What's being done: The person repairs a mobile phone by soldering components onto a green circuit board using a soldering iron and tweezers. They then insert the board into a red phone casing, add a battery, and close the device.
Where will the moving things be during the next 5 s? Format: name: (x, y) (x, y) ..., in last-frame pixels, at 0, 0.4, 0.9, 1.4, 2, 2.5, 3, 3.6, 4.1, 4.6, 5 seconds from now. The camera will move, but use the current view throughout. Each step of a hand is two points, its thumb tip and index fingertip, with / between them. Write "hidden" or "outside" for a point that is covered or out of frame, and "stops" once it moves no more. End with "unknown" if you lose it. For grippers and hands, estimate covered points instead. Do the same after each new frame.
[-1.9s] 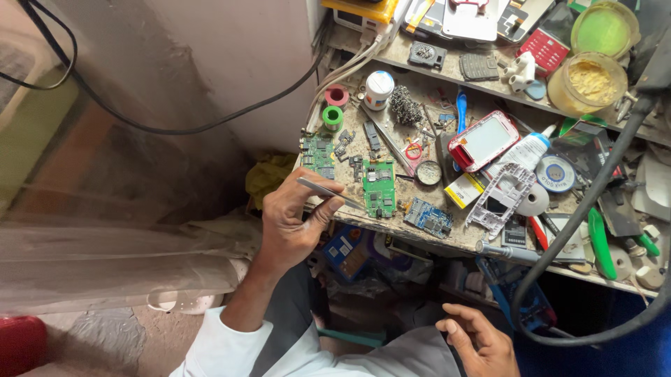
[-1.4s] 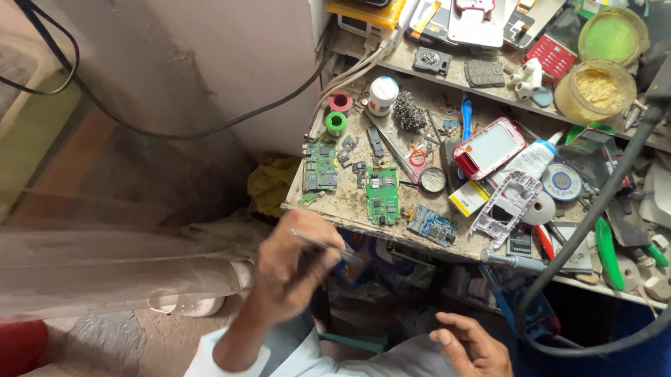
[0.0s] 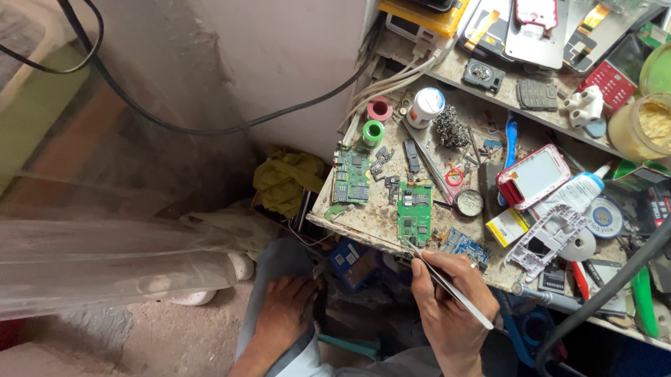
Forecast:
silver tweezers: (452, 288) (454, 285) (453, 281) (505, 247) (478, 213) (454, 228) (559, 322) (565, 329) (567, 326) (547, 315) (533, 309)
left hand: (312, 301)/(315, 283) (313, 299)/(315, 283) (310, 303)/(314, 282) (313, 297)/(315, 282) (311, 298)/(314, 281) (310, 295)/(314, 278) (408, 212)/(438, 205) (402, 216)/(425, 198) (397, 226)/(407, 190) (389, 238)/(405, 188) (387, 241)/(420, 183)
right hand: (417, 263)/(428, 254) (419, 261)/(429, 252) (418, 260)/(430, 253) (480, 244)/(481, 240) (460, 236)/(477, 231) (452, 237)/(457, 227) (555, 317)/(534, 294) (563, 325)/(540, 302) (567, 323)/(541, 298) (568, 323)/(523, 303) (556, 313)/(515, 295)

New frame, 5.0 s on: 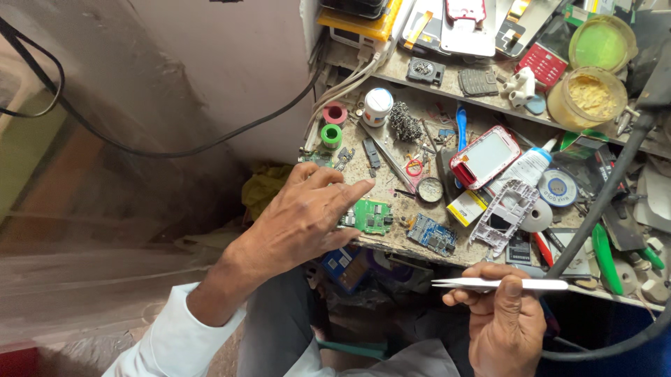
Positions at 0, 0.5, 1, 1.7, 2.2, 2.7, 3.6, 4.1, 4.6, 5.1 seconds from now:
silver tweezers: (500, 284) (493, 275) (478, 236) (477, 235) (471, 227) (470, 221) (485, 233) (437, 263) (434, 262) (430, 262)
green phone circuit board: (364, 216) (362, 225) stops
left hand: (354, 236)/(371, 178) (360, 244)/(351, 185) (361, 249)/(349, 181) (365, 250)/(351, 188) (362, 252)/(351, 186) (363, 253)/(350, 186) (401, 251)/(403, 188) (369, 255)/(363, 198) (369, 259)/(354, 190) (370, 259)/(355, 192)
right hand: (519, 285)/(484, 273) (472, 276)/(479, 259) (460, 231)/(471, 217) (460, 230)/(469, 214) (451, 221)/(462, 206) (452, 214)/(459, 204) (465, 227)/(473, 217) (421, 261)/(433, 248) (416, 258)/(427, 246) (414, 260)/(424, 246)

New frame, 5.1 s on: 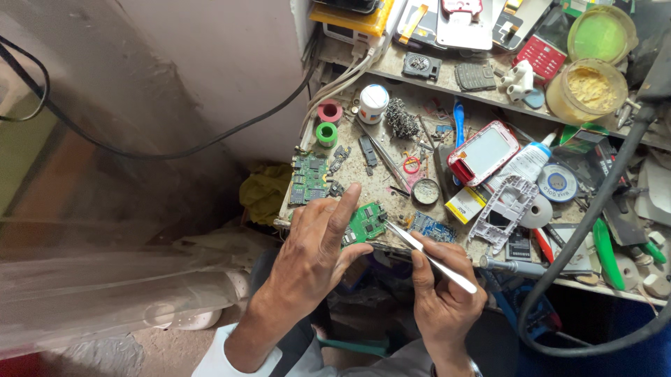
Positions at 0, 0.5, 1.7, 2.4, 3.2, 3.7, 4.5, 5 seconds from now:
silver tweezers: (431, 258) (428, 256) (449, 256) (447, 258) (447, 258) (448, 258) (458, 253) (457, 222)
left hand: (370, 255)/(354, 187) (370, 255)/(354, 186) (341, 270)/(357, 247) (354, 270)/(367, 250) (354, 271)/(366, 250) (350, 271)/(364, 250) (369, 275)/(370, 246) (418, 285)/(411, 204)
right hand: (415, 255)/(425, 241) (412, 255)/(422, 240) (439, 256)/(450, 242) (436, 258)/(450, 244) (436, 259)/(447, 245) (436, 257)/(448, 244) (443, 250)/(454, 236) (442, 218)/(453, 208)

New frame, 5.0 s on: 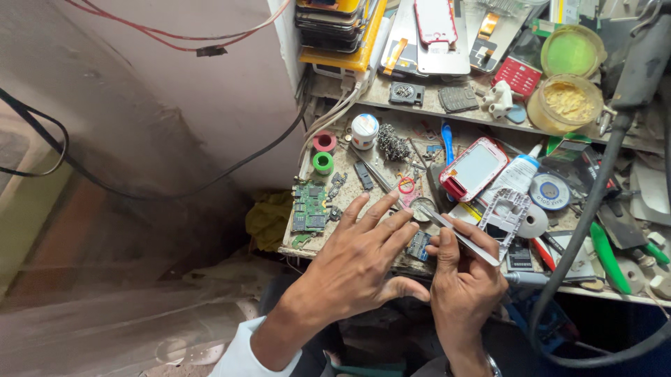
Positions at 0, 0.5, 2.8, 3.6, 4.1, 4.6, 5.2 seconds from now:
silver tweezers: (459, 236) (470, 237) hidden (592, 253) (478, 226) (538, 200) (415, 219)
blue soldering iron: hidden hidden hidden hidden (251, 326) (316, 328) (316, 310)
right hand: (443, 233)/(453, 222) (458, 233)/(466, 224) unknown

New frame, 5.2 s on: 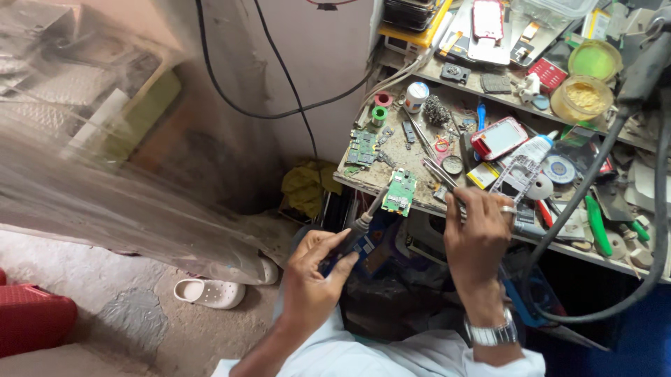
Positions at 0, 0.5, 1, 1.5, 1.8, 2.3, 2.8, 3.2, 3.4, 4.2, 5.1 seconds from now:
blue soldering iron: (351, 237) (396, 255) (419, 260) (416, 268) (420, 273) (417, 278) (416, 280) (418, 277) (419, 277) (417, 280) (415, 284)
left hand: (354, 258)/(349, 232) (397, 278)/(378, 232) (412, 320)/(416, 310) (392, 317)/(418, 335) (398, 336)/(390, 305) (400, 325)/(393, 316) (403, 324)/(392, 318) (402, 325)/(394, 314) (402, 328)/(395, 315) (403, 330)/(392, 318) (401, 332)/(390, 324)
right hand: (445, 196)/(457, 193) (404, 274)/(397, 250) (423, 273)/(420, 256) (399, 300)/(411, 270) (417, 279)/(413, 266) (411, 285)/(410, 269) (410, 287)/(409, 270) (413, 286)/(410, 270) (414, 285)/(411, 270) (414, 288)/(411, 272) (414, 291)/(409, 274)

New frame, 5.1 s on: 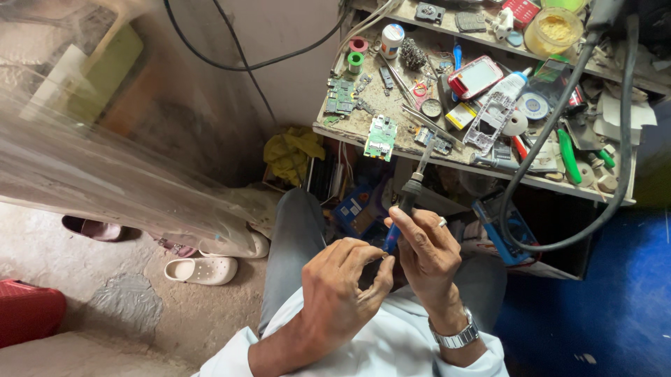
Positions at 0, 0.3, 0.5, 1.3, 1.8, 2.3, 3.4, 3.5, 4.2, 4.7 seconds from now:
blue soldering iron: (401, 217) (401, 216) (400, 217) (441, 221) (505, 185) (470, 177) (462, 174) stops
left hand: (389, 262)/(378, 254) (388, 262)/(380, 252) (385, 263)/(378, 253) (327, 228)/(319, 213) (370, 155)/(366, 132) (363, 165)/(380, 142) (379, 172)/(391, 150) stops
right hand: (400, 227)/(394, 207) (398, 226)/(394, 208) (398, 226)/(393, 209) (420, 219)/(441, 208) (512, 178)/(497, 168) (454, 167)/(458, 155) (449, 159)/(451, 159) stops

